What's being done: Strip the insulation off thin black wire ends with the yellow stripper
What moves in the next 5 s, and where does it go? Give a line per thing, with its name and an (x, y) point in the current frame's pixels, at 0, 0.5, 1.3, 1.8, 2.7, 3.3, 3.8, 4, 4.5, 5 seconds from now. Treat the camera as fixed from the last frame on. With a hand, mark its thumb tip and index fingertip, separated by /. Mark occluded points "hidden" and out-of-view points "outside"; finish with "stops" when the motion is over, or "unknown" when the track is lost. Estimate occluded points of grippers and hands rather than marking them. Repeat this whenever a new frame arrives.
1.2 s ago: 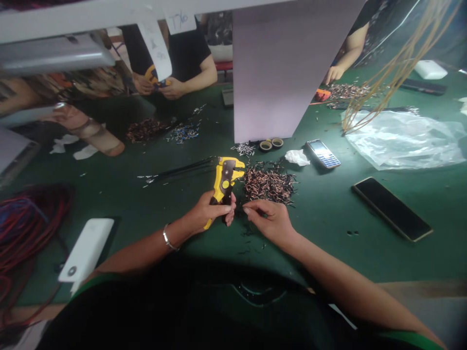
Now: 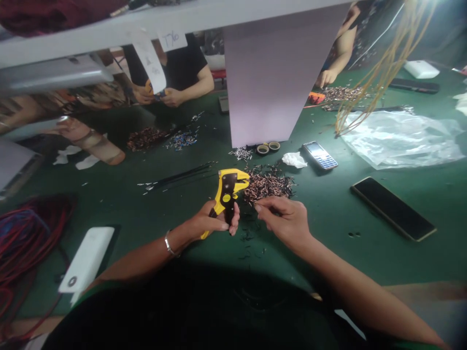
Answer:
yellow and black wire stripper: (226, 197) (231, 203) (231, 206) (234, 203) (229, 206) (228, 209) (228, 208) (226, 203) (221, 193) (221, 190)
short thin black wire: (253, 203) (250, 208) (247, 211) (251, 210) (260, 197) (261, 201) (262, 199) (259, 197) (259, 197) (245, 212)
left hand: (230, 229)/(237, 214) (234, 234)/(241, 218) (240, 228)/(238, 224) (237, 228)/(236, 222) (225, 239)/(240, 229) (229, 238)/(238, 233) (232, 238)/(235, 232) (233, 234)/(230, 229) (225, 224)/(231, 216) (233, 213)/(231, 206)
right hand: (259, 206)/(254, 210) (255, 211)/(249, 216) (252, 214)/(246, 220) (253, 212)/(248, 217) (262, 199)/(265, 204) (262, 201)/(266, 206) (263, 200)/(266, 205) (263, 200)/(264, 203) (262, 199)/(263, 202) (248, 215)/(248, 220)

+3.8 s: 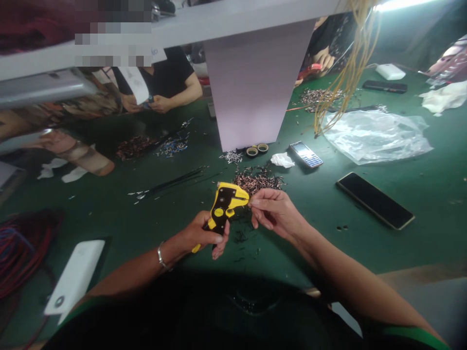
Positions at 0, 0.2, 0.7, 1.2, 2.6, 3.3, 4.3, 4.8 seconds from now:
yellow and black wire stripper: (219, 212) (217, 207) (211, 198) (211, 194) (218, 205) (227, 215) (228, 217) (222, 204)
short thin black wire: (250, 201) (247, 199) (247, 199) (236, 215) (247, 206) (241, 216) (237, 217) (238, 208)
left hand: (224, 242)/(227, 235) (225, 238)/(222, 233) (216, 228)/(222, 219) (223, 217)/(222, 210) (220, 234)/(231, 218) (234, 241)/(236, 236) (236, 239)/(230, 236) (230, 230)/(231, 223)
right hand: (251, 201)/(254, 206) (251, 201)/(252, 205) (251, 200)/(252, 204) (239, 218)/(239, 222) (254, 207)/(252, 215) (245, 217)/(247, 230) (243, 218)/(244, 230) (242, 210)/(238, 215)

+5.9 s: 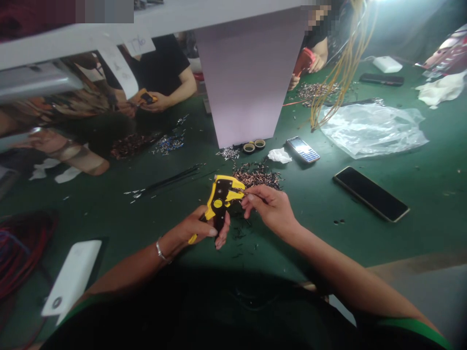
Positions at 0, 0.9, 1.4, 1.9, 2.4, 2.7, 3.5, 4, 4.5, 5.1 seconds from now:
yellow and black wire stripper: (218, 203) (218, 204) (215, 204) (216, 204) (215, 204) (212, 198) (211, 191) (212, 192) (213, 197) (222, 204)
short thin black wire: (245, 193) (246, 193) (245, 193) (246, 192) (246, 194) (247, 194) (231, 218) (231, 217) (242, 197) (239, 202)
left hand: (217, 235)/(229, 224) (216, 234)/(229, 225) (220, 232)/(227, 227) (223, 232)/(225, 227) (224, 233)/(221, 228) (217, 229)/(222, 220) (225, 215)/(223, 206) (220, 218)/(220, 207) (212, 230)/(228, 212) (215, 244)/(234, 218)
right hand: (249, 197)/(245, 197) (250, 196)/(240, 196) (249, 196)/(241, 196) (249, 195)/(242, 196) (248, 197)/(242, 200) (250, 196)/(244, 198) (236, 219)/(232, 225) (236, 219)/(237, 225) (246, 200)/(245, 208) (243, 204)/(243, 213)

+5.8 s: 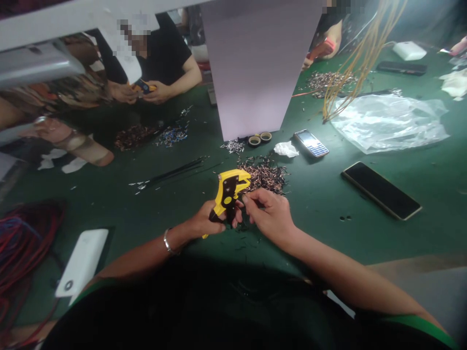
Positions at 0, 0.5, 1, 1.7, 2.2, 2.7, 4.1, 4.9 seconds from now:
yellow and black wire stripper: (227, 200) (230, 202) (229, 203) (229, 198) (221, 188) (222, 185) (220, 186) (227, 217)
short thin black wire: (243, 195) (239, 202) (239, 200) (241, 198) (239, 194) (242, 193) (245, 188) (231, 148)
left hand: (228, 230)/(237, 216) (228, 228)/(233, 218) (232, 224)/(233, 218) (232, 220)/(229, 214) (218, 217)/(234, 204) (210, 218)/(236, 199) (211, 219)/(239, 196) (201, 256)/(243, 235)
right hand: (246, 198)/(247, 210) (242, 203)/(244, 214) (243, 203)/(245, 214) (242, 201)/(241, 207) (242, 194)/(241, 197) (245, 194)/(245, 194) (246, 191)/(246, 188) (234, 151)/(233, 149)

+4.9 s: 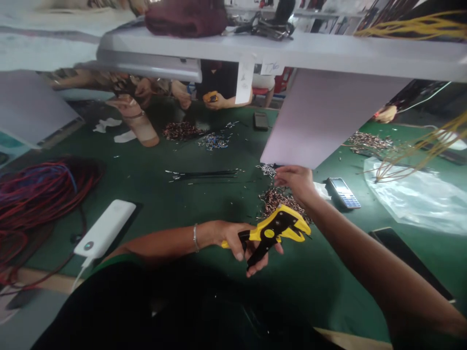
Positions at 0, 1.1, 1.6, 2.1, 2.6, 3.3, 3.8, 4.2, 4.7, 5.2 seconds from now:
yellow and black wire stripper: (269, 234) (265, 241) (261, 207) (260, 202) (259, 198) (261, 201) (260, 198) (265, 207) (265, 212) (264, 213)
long thin black wire: hidden hidden (392, 229) (416, 267) (386, 244) (361, 228) (365, 228) (385, 278) (362, 311) (341, 300)
left hand: (239, 263)/(281, 257) (229, 265)/(272, 270) (240, 241)/(274, 225) (244, 235)/(272, 218) (245, 230)/(271, 214) (247, 234)/(269, 227) (249, 232)/(269, 220) (254, 242)/(275, 224) (259, 246)/(274, 229) (264, 239)/(271, 226)
right hand: (277, 174)/(276, 172) (232, 181)/(229, 183) (329, 207)/(332, 208) (318, 227)/(319, 225) (313, 225)/(313, 223) (300, 221)/(296, 222) (315, 215)/(313, 220) (308, 228)/(301, 230) (296, 239)/(291, 234) (293, 239)/(288, 236)

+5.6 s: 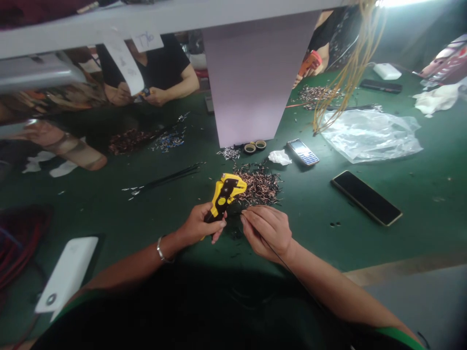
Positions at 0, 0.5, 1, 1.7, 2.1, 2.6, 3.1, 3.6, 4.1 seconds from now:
yellow and black wire stripper: (221, 201) (224, 200) (221, 205) (221, 206) (220, 206) (220, 207) (221, 210) (215, 200) (207, 188)
long thin black wire: (287, 266) (328, 204) (292, 195) (281, 195) (279, 195) (278, 193) (280, 191) (276, 188) (283, 186)
left hand: (229, 224)/(224, 218) (222, 236)/(233, 219) (216, 245)/(235, 224) (218, 245)/(234, 224) (221, 242)/(230, 228) (227, 239)/(227, 230) (228, 242)/(225, 234) (222, 235)/(224, 225) (213, 224)/(222, 209)
right hand: (246, 220)/(237, 219) (268, 194)/(266, 199) (264, 191)/(264, 197) (258, 192)/(258, 198) (258, 193)/(258, 198) (262, 191)/(261, 198) (266, 187)/(268, 193) (264, 187)/(266, 192) (268, 185)/(271, 192)

